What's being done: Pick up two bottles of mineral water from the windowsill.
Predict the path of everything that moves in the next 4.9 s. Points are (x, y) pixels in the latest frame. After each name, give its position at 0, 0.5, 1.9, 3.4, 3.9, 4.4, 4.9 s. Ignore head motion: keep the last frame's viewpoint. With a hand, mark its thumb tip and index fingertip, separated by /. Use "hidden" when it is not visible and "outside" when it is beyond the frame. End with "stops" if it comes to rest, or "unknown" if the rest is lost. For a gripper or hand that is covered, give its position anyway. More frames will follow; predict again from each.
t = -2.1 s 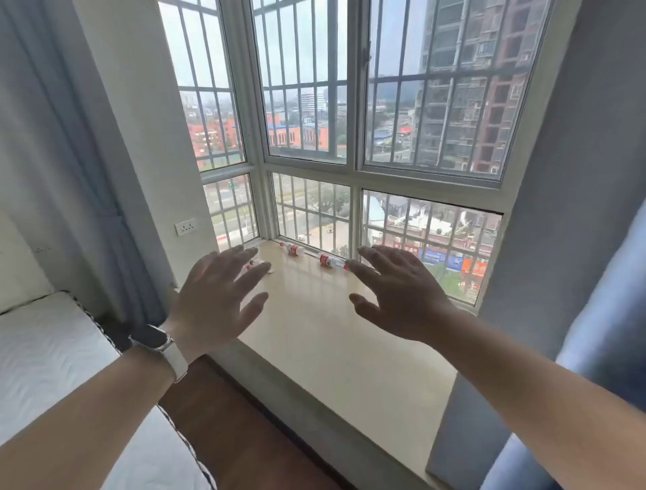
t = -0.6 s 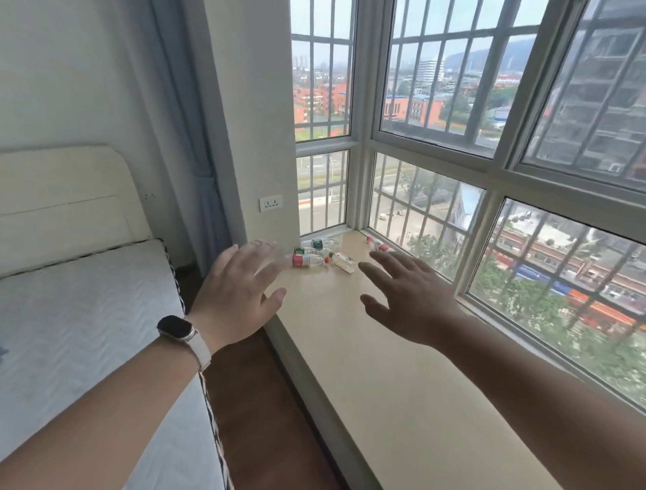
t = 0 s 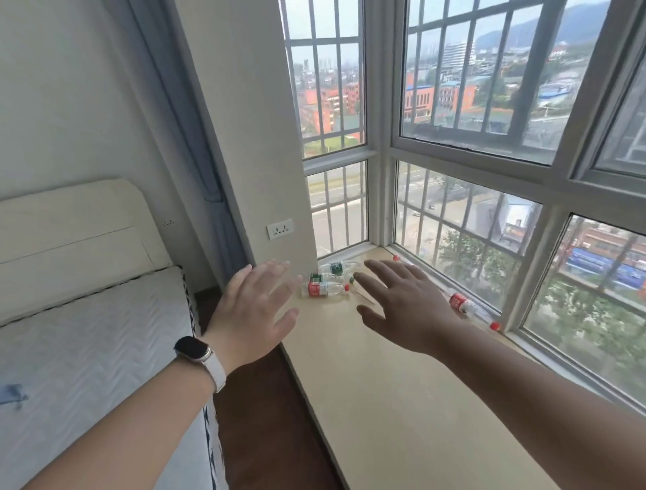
green-label water bottle with white cap: (338, 268) (338, 268) (338, 268) (338, 268) (341, 265) (342, 258) (341, 237)
square clear bottle with green neck band: (364, 289) (364, 289) (364, 289) (364, 289) (363, 288) (365, 281) (367, 261)
left hand: (291, 308)/(293, 282) (250, 287)/(251, 268) (254, 231)/(260, 224) (339, 263)/(342, 260) (341, 270)/(340, 264) (340, 264)/(342, 261) (339, 248)/(343, 239)
right hand: (364, 309)/(363, 280) (308, 275)/(309, 255) (283, 228)/(292, 224) (358, 277)/(366, 274) (360, 289)/(371, 284) (360, 278)/(367, 281) (359, 260)/(371, 259)

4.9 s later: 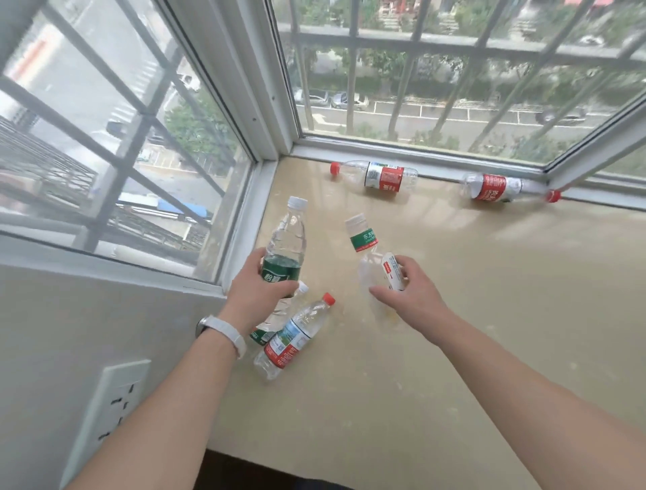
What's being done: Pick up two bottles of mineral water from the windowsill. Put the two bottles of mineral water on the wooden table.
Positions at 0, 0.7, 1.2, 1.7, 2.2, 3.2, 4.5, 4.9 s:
green-label water bottle with white cap: (282, 265) (342, 290) (369, 313) (501, 417) outside hidden hidden hidden
square clear bottle with green neck band: (378, 267) (541, 401) outside hidden hidden hidden hidden hidden
left hand: (297, 287)/(282, 257) (418, 457)/(367, 368) outside/(379, 451) outside unknown
right hand: (372, 287)/(386, 260) (551, 444)/(544, 364) outside unknown

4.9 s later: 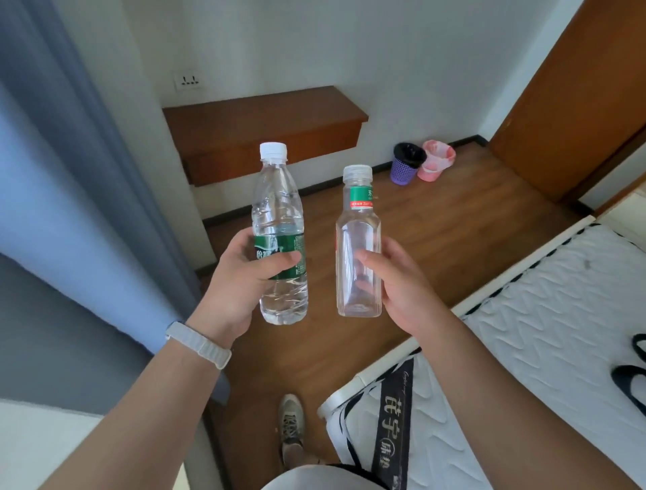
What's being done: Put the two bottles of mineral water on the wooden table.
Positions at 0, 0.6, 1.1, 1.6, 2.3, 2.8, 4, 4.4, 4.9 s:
green-label water bottle with white cap: (279, 240) (262, 157) (278, 130) (243, 81) (255, 62) (240, 59) (212, 90) (215, 103) (219, 109)
square clear bottle with green neck band: (358, 248) (330, 163) (336, 142) (298, 92) (300, 74) (283, 65) (239, 77) stops
left hand: (299, 258)/(280, 231) (284, 155)/(266, 141) (292, 123)/(282, 112) (251, 72)/(243, 64) (270, 48)/(259, 44) (258, 47)/(245, 35) (224, 79)/(208, 73) (228, 91)/(209, 84) (230, 97)/(213, 90)
right hand: (356, 255)/(357, 239) (326, 158)/(332, 150) (332, 130)/(339, 130) (291, 81)/(297, 81) (299, 59)/(300, 64) (286, 48)/(283, 57) (236, 71)/(239, 67) (239, 80)/(241, 71) (239, 74)/(241, 74)

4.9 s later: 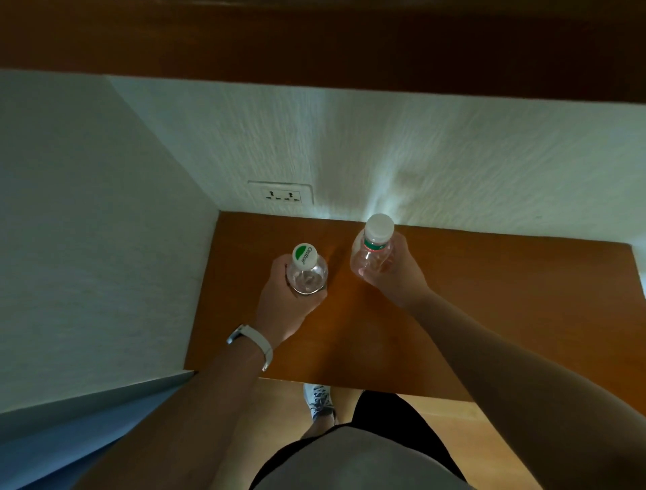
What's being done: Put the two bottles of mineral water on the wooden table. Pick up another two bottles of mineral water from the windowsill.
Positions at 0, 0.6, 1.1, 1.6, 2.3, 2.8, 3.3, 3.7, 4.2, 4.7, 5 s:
left hand: (326, 296)/(301, 261) (314, 288)/(289, 240) (322, 305)/(296, 248) (367, 379)/(327, 324) outside unknown
right hand: (366, 267)/(377, 254) (382, 268)/(408, 228) (403, 274)/(403, 235) (438, 341)/(408, 288) outside/(330, 478) outside unknown

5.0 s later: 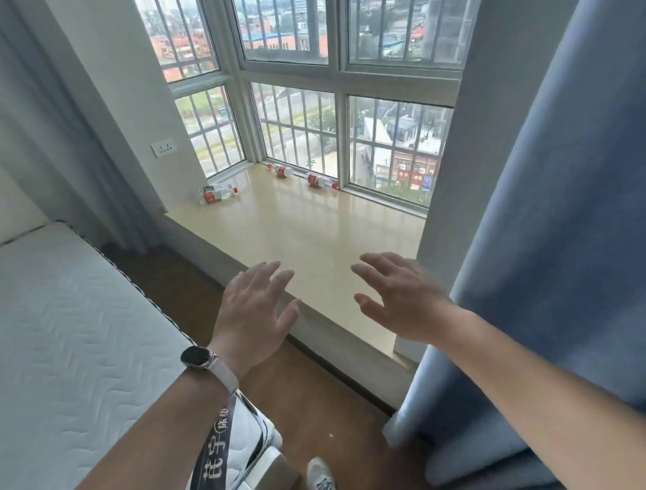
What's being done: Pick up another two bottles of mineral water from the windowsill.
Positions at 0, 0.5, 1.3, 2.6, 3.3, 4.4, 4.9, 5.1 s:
left hand: (296, 301)/(289, 277) (242, 235)/(238, 222) (192, 197)/(185, 190) (150, 166)/(147, 162) (136, 165)/(136, 162) (183, 141)/(187, 139) (197, 150)/(204, 153) (205, 163)/(210, 165)
right hand: (358, 297)/(359, 274) (290, 218)/(292, 206) (228, 179)/(228, 178) (180, 157)/(181, 151) (161, 156)/(167, 155) (200, 141)/(208, 145) (205, 150)/(214, 151) (211, 165)/(219, 167)

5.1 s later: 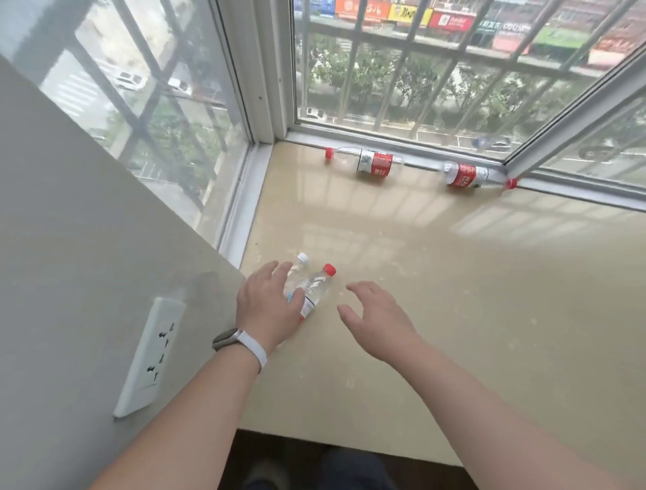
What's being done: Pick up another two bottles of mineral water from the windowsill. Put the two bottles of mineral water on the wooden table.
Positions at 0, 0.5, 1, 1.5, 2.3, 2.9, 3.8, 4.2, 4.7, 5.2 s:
green-label water bottle with white cap: (295, 276) (275, 289) (278, 291) (287, 292) (349, 292) (567, 372) outside outside outside outside
red-label water bottle with red cap: (312, 296) (312, 296) (301, 305) (310, 311) (415, 353) outside hidden hidden hidden hidden
left hand: (298, 290)/(288, 269) (277, 300)/(272, 289) (288, 301)/(277, 293) (296, 304)/(280, 288) (367, 318)/(350, 286) (632, 449)/(592, 382) unknown
right hand: (343, 304)/(347, 284) (303, 310)/(319, 302) (287, 298)/(308, 301) (299, 309)/(315, 303) (400, 366)/(426, 329) outside unknown

